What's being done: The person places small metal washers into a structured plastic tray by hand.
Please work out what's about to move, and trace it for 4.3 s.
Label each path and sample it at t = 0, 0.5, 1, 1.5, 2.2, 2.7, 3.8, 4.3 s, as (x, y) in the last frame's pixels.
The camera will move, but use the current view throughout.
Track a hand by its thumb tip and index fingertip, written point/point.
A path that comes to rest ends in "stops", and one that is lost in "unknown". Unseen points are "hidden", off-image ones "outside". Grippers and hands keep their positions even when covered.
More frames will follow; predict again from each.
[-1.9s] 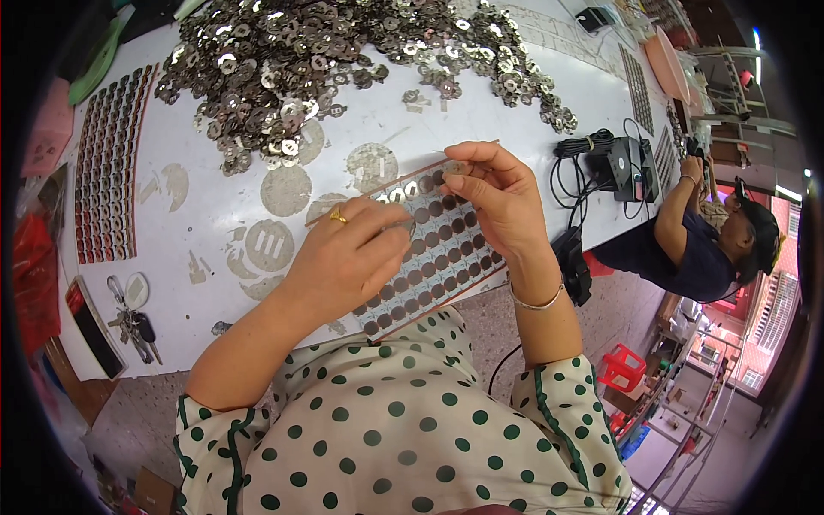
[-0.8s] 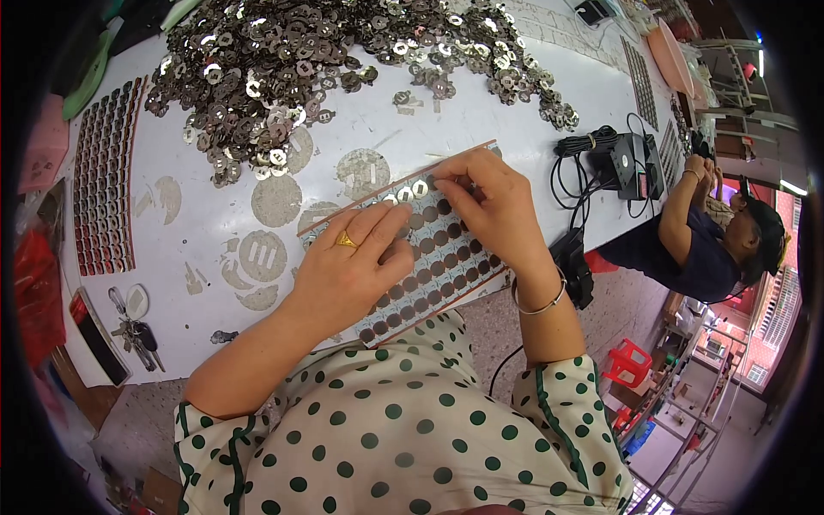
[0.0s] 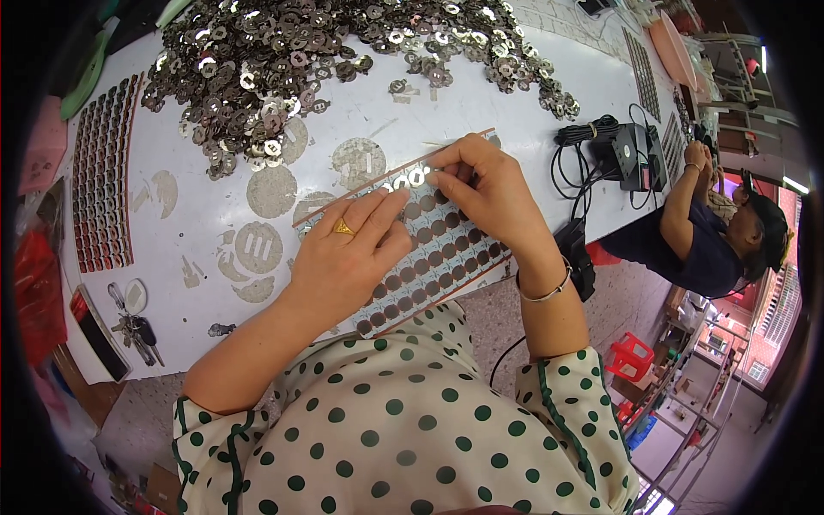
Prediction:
small metal washer: hidden (401, 212) (449, 163) (451, 164) hidden hidden (446, 166) (446, 166)
left hand: (386, 240)/(386, 235) (386, 230)/(386, 219) (409, 260)/(418, 221) (417, 269)/(421, 224) (406, 263)/(411, 217) (376, 249)/(389, 208) (407, 270)/(414, 225) (407, 269)/(413, 225)
right hand: (435, 181)/(436, 168) (416, 222)/(405, 169) (461, 166)/(456, 155) (452, 173)/(455, 154) (433, 135)/(431, 116) (381, 74)/(377, 68) (467, 163)/(463, 149) (460, 169)/(458, 155)

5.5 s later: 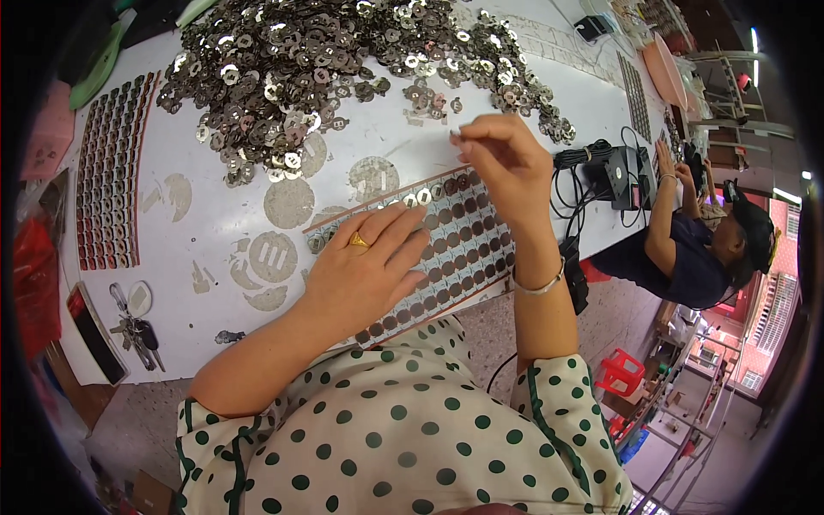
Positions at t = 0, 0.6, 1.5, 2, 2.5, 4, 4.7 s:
small metal washer: (457, 138) (403, 226) (481, 178) (480, 178) hidden hidden (485, 173)
small metal washer: hidden hidden hidden (455, 104) (462, 103) (488, 171) (492, 171)
left hand: (416, 277)/(424, 236) (394, 240)/(390, 218) (420, 306)/(425, 253) (423, 310)/(427, 252) (423, 307)/(427, 250) stops
right hand: (464, 147)/(460, 130) (419, 230)/(425, 203) (488, 178)/(485, 169) (481, 190)/(486, 175) (473, 128)/(470, 108) (489, 174)/(489, 168) (491, 177)/(492, 165)

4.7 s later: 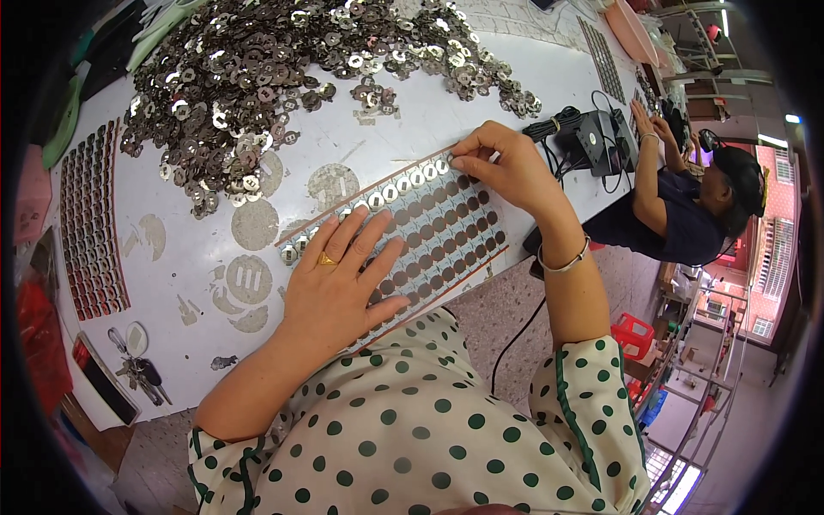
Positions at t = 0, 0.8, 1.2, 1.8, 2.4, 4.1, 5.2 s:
small metal washer: hidden (404, 119) (448, 135) (470, 156) (466, 156) (461, 142) (461, 142)
left hand: (402, 302)/(396, 248) (403, 303)/(398, 249) (403, 304)/(398, 248) (400, 304)/(396, 247) (399, 302)/(397, 248) (351, 306)/(302, 247) (353, 309)/(305, 252)
right hand: (458, 164)/(457, 151) (409, 125)/(402, 108) (452, 132)/(445, 116) (470, 158)/(468, 153) (466, 162)/(466, 154) (341, 259)/(329, 244) (339, 253)/(329, 240)

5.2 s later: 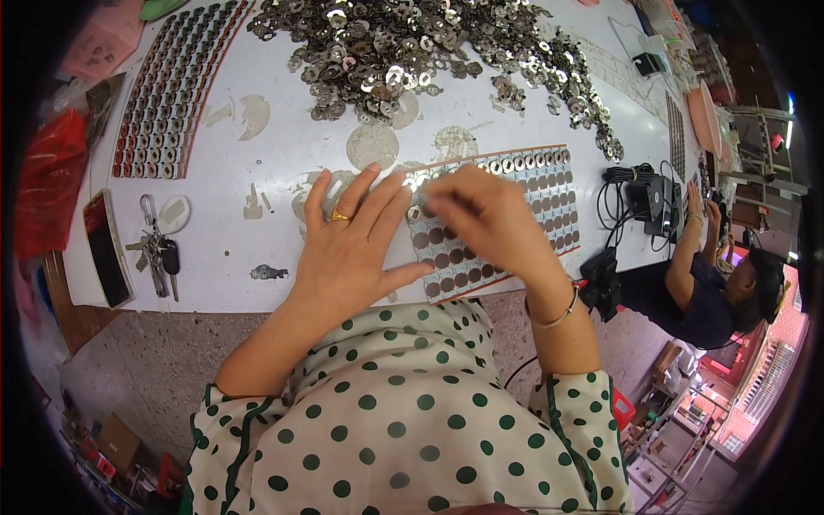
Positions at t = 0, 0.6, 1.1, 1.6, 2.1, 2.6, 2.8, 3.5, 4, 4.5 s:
small metal washer: (426, 200) (431, 153) (432, 210) (431, 212) (431, 211) (436, 214) stops
small metal washer: hidden hidden hidden hidden hidden hidden hidden (476, 128) (446, 211) (448, 216)
left hand: (422, 269)/(401, 197) (425, 253)/(409, 190) (421, 234)/(416, 218) (422, 272)/(417, 247) (422, 273)/(414, 253) (423, 276)/(417, 250) (427, 280)/(419, 253) (427, 282)/(423, 253) (435, 289)/(423, 249) (442, 313)/(424, 252)
right hand: (436, 210)/(432, 194) (451, 157)/(451, 125) (442, 219)/(440, 196) (444, 222)/(437, 213) (436, 225)/(442, 211) (483, 89)/(474, 75) (495, 115)/(477, 98) (473, 130)/(469, 117) (461, 211)/(462, 198) (452, 227)/(457, 210)

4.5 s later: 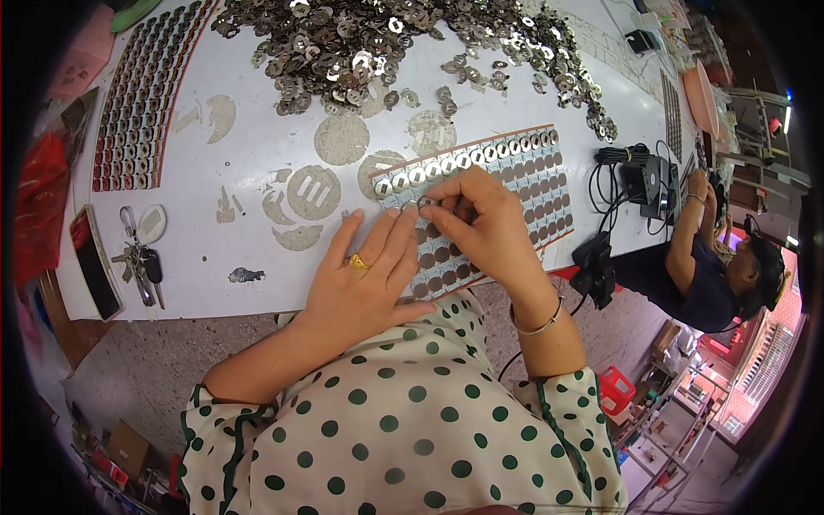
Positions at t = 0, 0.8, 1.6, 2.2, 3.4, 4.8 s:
small metal washer: (409, 98) (381, 86) (430, 211) (438, 219) (445, 196) hidden
left hand: (426, 304)/(403, 242) (429, 308)/(418, 246) (416, 232)/(415, 223) (419, 233)/(423, 222) (433, 268)/(427, 231) (448, 225)/(447, 197)
right hand: (431, 215)/(434, 197) (406, 110)/(385, 89) (441, 231)/(460, 201) (449, 226)/(441, 201) (449, 207)/(454, 190) (470, 216)/(471, 189)

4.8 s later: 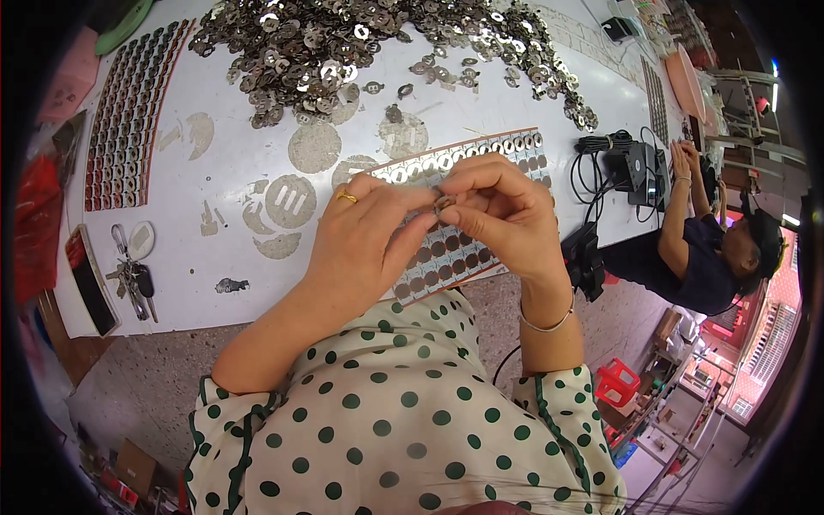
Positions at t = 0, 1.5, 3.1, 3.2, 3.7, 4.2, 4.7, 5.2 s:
small metal washer: (444, 205) (438, 195) (430, 191) (430, 191) (430, 191) hidden hidden hidden
small metal washer: hidden hidden (447, 187) (445, 186) (443, 188) (420, 189) (420, 189) hidden
left hand: (426, 225)/(422, 197) (413, 261)/(417, 231) (428, 261)/(422, 230) (428, 263)/(423, 229) (427, 256)/(424, 226) (423, 247)/(424, 224) (414, 158)/(414, 140) (404, 160)/(405, 158)
right hand: (446, 215)/(445, 188) (444, 206)/(449, 192) (454, 192)/(451, 182) (450, 194)/(447, 182) (444, 206)/(446, 183) (414, 111)/(402, 94) (449, 139)/(433, 124) (425, 171)/(428, 148)

